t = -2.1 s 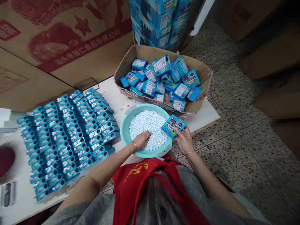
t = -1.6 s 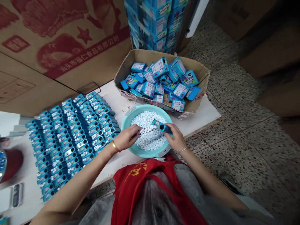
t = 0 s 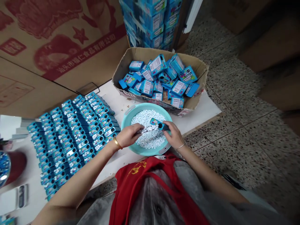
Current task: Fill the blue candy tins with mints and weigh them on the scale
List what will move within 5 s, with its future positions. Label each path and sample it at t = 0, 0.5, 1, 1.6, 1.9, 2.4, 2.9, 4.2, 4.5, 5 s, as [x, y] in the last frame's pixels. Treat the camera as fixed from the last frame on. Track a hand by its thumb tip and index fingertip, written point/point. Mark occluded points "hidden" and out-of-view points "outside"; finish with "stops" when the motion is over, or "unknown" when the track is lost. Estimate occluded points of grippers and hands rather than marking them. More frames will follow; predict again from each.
blue candy tin: [159, 124] [158, 126] [163, 121] [156, 125] [160, 124] [166, 119] [160, 124] [166, 120] [158, 125] [158, 129]
narrow metal scoop: [147, 129] [150, 124] [153, 133] [152, 126] [148, 117] [149, 131] [148, 128] [151, 135] [150, 127] [150, 126]
left hand: [142, 134]/[145, 130] [143, 127]/[146, 126] [152, 136]/[156, 134] [144, 130]/[146, 130] [141, 122]/[143, 120] [146, 137]/[151, 132] [141, 135]/[146, 130] [146, 139]/[150, 134] [142, 133]/[148, 130] [146, 135]/[148, 127]
right hand: [165, 130]/[163, 123] [163, 131]/[159, 124] [165, 128]/[166, 120] [162, 131]/[159, 123] [164, 129]/[163, 122] [166, 126]/[170, 118] [165, 129]/[163, 121] [167, 127]/[171, 120] [163, 131]/[161, 123] [159, 133]/[158, 126]

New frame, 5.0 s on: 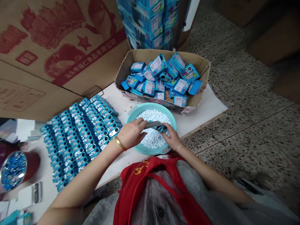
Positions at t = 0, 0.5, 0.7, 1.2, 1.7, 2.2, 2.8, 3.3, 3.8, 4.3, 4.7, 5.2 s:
blue candy tin: [160, 128] [116, 145] [113, 145] [114, 139] [118, 141] stops
blue candy tin: [149, 88] [149, 88] [149, 88] [143, 87] [152, 83] [178, 133] [170, 126] [158, 129] [164, 123] [166, 120] [157, 126] [161, 124]
narrow metal scoop: [152, 125] [110, 143] [109, 142] [116, 136] [140, 127] [143, 127] [149, 129] [153, 126] [148, 125] [153, 135] [153, 127] [145, 120]
left hand: [147, 134]/[150, 126] [116, 149]/[113, 143] [114, 147]/[111, 144] [118, 144]/[115, 138] [137, 129]/[139, 126] [149, 133]/[155, 129] [144, 134]/[148, 129] [148, 134]/[150, 133] [144, 130]/[147, 130] [148, 139]/[150, 134] [144, 132]/[148, 130] [139, 124]/[143, 122]
right hand: [161, 132]/[160, 125] [146, 135]/[144, 129] [162, 104]/[161, 102] [139, 87]/[149, 81] [152, 90]/[159, 74] [181, 132]/[180, 127] [170, 131]/[172, 123] [162, 134]/[156, 126] [166, 127]/[167, 120] [166, 125]/[170, 117] [163, 131]/[158, 123] [165, 129]/[163, 121]

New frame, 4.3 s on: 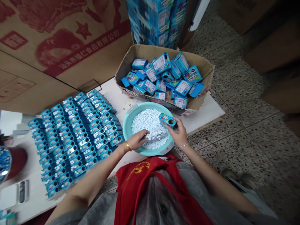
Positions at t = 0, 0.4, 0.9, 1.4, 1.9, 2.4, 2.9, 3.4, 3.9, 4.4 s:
blue candy tin: [168, 121] [158, 127] [162, 125] [165, 120] [158, 127] [162, 123] [164, 121] [157, 125] [164, 122] [164, 122]
narrow metal scoop: [153, 136] [154, 128] [145, 120] [155, 135] [155, 124] [146, 123] [153, 136] [156, 126] [151, 129] [152, 135]
left hand: [148, 139]/[150, 135] [145, 133]/[148, 131] [139, 124]/[142, 122] [151, 140]/[153, 136] [149, 130]/[151, 127] [140, 127]/[144, 126] [149, 140]/[151, 136] [150, 130]/[151, 129] [146, 134]/[150, 133] [147, 139]/[148, 136]
right hand: [167, 127]/[171, 119] [163, 132]/[159, 124] [165, 130]/[164, 123] [165, 126]/[168, 118] [162, 132]/[157, 124] [165, 128]/[164, 121] [164, 126]/[166, 119] [162, 130]/[158, 122] [164, 127]/[166, 120] [164, 127]/[167, 120]

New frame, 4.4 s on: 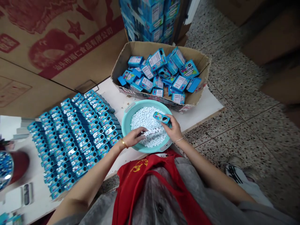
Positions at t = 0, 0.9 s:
blue candy tin: [162, 119] [156, 130]
narrow metal scoop: [150, 132] [144, 132]
left hand: [146, 137]/[147, 133] [148, 139]/[143, 122]
right hand: [162, 123]/[165, 116] [157, 134]/[157, 126]

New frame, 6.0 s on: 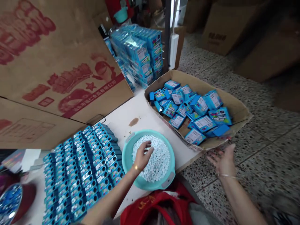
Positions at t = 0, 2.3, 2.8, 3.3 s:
open cardboard box of tins: [195, 112] hidden hidden [184, 135]
left hand: [155, 148]/[152, 141] outside unknown

